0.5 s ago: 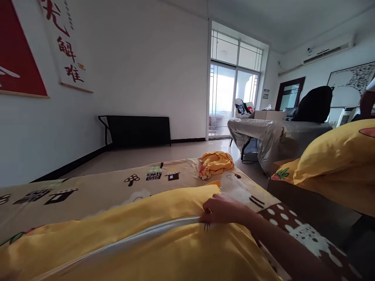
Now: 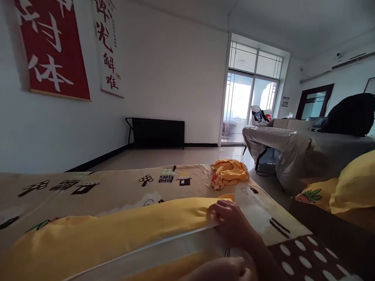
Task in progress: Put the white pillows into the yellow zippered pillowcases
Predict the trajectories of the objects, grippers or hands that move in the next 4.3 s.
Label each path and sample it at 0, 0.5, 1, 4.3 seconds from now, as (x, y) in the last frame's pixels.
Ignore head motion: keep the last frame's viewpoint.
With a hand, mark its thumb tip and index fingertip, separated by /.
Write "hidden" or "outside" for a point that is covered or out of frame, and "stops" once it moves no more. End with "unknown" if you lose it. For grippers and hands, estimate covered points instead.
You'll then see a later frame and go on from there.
yellow zippered pillowcase: (129, 238) (143, 234) (118, 257) (140, 244)
white pillow: (146, 256) (173, 259) outside (131, 275)
right hand: (222, 223)/(210, 218) (240, 215)/(229, 207) (232, 214)/(228, 211) (249, 213)/(239, 202)

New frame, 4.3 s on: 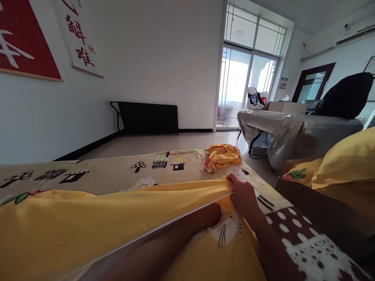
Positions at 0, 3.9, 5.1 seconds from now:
yellow zippered pillowcase: (129, 226) (137, 240) (133, 245)
white pillow: (126, 251) (111, 274) outside
left hand: (227, 220)/(220, 218) (220, 201)/(226, 195) (223, 193)/(225, 188)
right hand: (237, 193)/(228, 184) (228, 196)/(222, 195) (227, 196)/(222, 196)

